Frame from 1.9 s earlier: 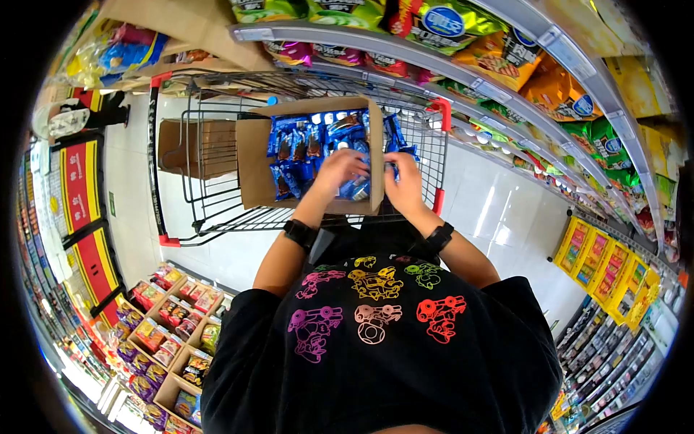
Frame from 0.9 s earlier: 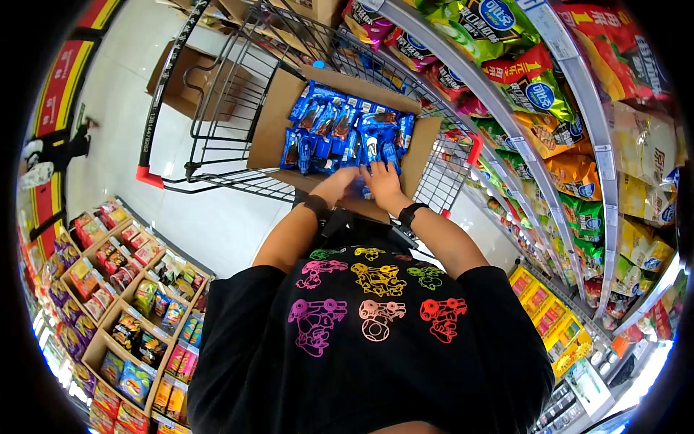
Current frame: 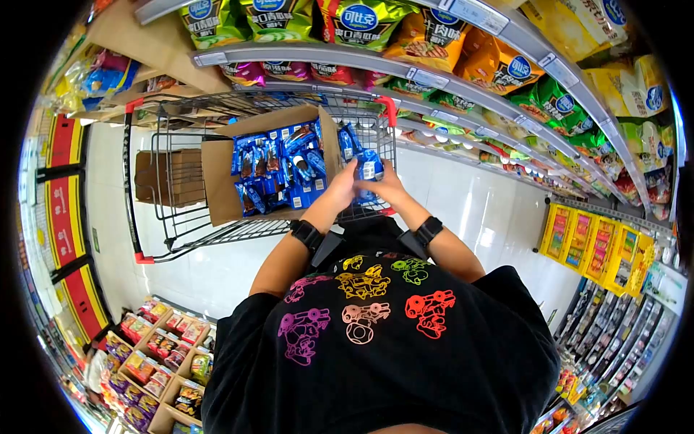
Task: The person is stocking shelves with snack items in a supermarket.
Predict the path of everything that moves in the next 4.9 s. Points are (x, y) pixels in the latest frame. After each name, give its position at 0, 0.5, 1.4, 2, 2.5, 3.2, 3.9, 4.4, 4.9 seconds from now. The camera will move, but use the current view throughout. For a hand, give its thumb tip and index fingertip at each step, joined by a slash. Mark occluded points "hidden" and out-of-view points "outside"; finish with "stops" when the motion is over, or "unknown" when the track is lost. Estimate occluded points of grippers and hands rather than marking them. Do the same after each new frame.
blue cookie pack: (365, 179) (337, 182) (338, 194) (319, 207) (275, 218) (279, 212) stops
blue cookie pack: (370, 166) (376, 162) (359, 191) (353, 178) (346, 143) hidden hidden hidden hidden
blue cookie pack: hidden hidden hidden hidden hidden hidden hidden (356, 186) (368, 133)
left hand: (355, 159)/(368, 162) (319, 148)/(354, 148) (318, 167)/(344, 174) (325, 192)/(323, 186) (283, 213)/(270, 207) (288, 207)/(274, 200) stops
right hand: (359, 182)/(372, 161) (381, 166)/(372, 157) (362, 181)/(355, 183) (354, 165)/(352, 170) (346, 132)/(346, 136) (356, 188)/(343, 177) (344, 169)/(352, 167) (349, 183)/(342, 174) (355, 137)/(355, 137)

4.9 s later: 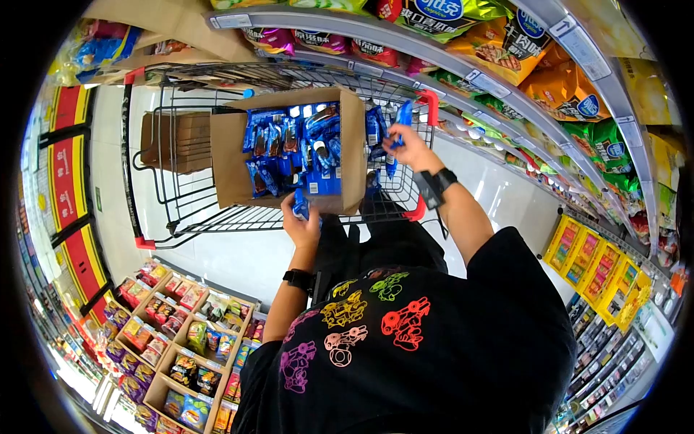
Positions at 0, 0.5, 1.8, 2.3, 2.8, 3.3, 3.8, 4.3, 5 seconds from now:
blue cookie pack: hidden (375, 190) (385, 160) (386, 143) (374, 108) (394, 105) (406, 126) (406, 126) hidden
left hand: (312, 204)/(295, 195) (313, 203)/(297, 194) (313, 204)/(296, 193) (312, 204)/(295, 193) (313, 205)/(296, 193) (309, 199)/(293, 191) (302, 193)/(290, 187) stops
right hand: (390, 130)/(391, 129) (369, 186)/(367, 181) (377, 162)/(380, 163) (375, 141)/(377, 144) (366, 118)/(368, 118) (382, 120)/(390, 119) (376, 165)/(369, 146) (372, 150)/(373, 149) (382, 148)/(378, 150)

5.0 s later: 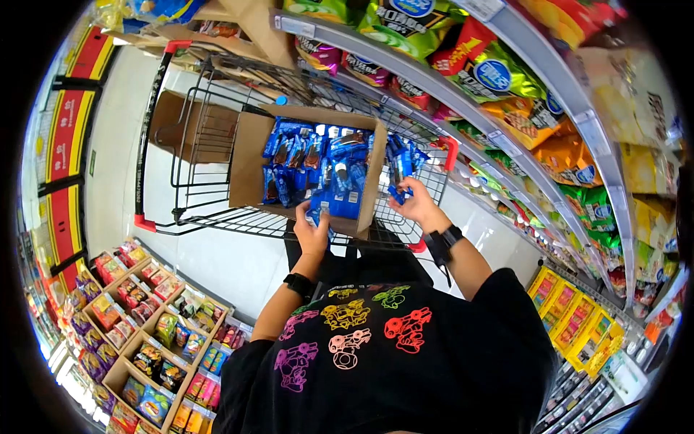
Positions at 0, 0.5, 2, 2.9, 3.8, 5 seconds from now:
blue cookie pack: (316, 216) (314, 211) (249, 194) (242, 205) (241, 193) (440, 186)
blue cookie pack: (399, 193) (446, 190) (362, 211) (280, 158) (242, 172) (440, 186)
left hand: (325, 212)/(312, 204) (322, 206)/(312, 201) (252, 186)/(247, 192) (243, 189)/(256, 191) (240, 180)/(249, 181) (409, 205)/(415, 197)
right hand: (403, 183)/(398, 184) (440, 207)/(429, 194) (381, 223)/(388, 206) (294, 173)/(287, 179) (233, 178)/(246, 166) (436, 195)/(451, 187)

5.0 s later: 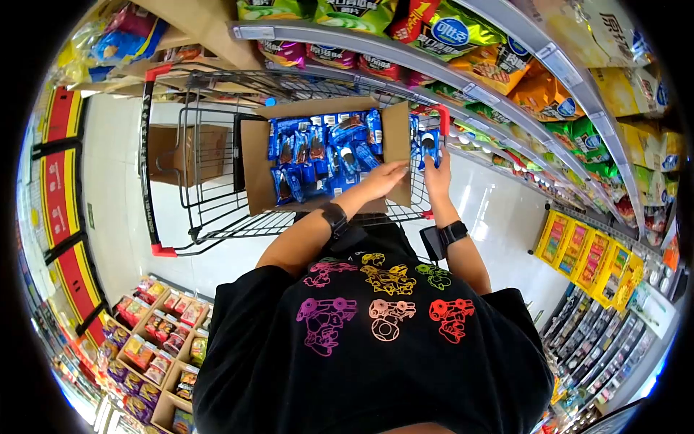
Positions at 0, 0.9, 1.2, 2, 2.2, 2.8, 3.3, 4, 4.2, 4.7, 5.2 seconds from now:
bunch of blue cookie packs: (349, 163) (338, 168) (347, 154) (401, 163) (363, 159) (235, 175) (281, 177) (273, 160) (335, 154) hidden hidden
left hand: (403, 171)/(407, 162) (327, 163)/(328, 169) (328, 151)/(338, 152) (391, 168)/(398, 171) (367, 165)/(368, 161) (240, 188)/(228, 179) (277, 187)/(275, 173) (275, 180)/(269, 157) (328, 173)/(326, 152) (347, 148)/(350, 137) (282, 189)/(279, 187)
right hand: (427, 157)/(439, 146) (330, 172)/(342, 162) (355, 168)/(367, 142) (426, 172)/(440, 155) (381, 179)/(385, 163) (310, 184)/(313, 175) (283, 181)/(298, 172) (268, 167)/(275, 156) (328, 158)/(338, 153) (375, 153)/(378, 135) (283, 187)/(292, 178)

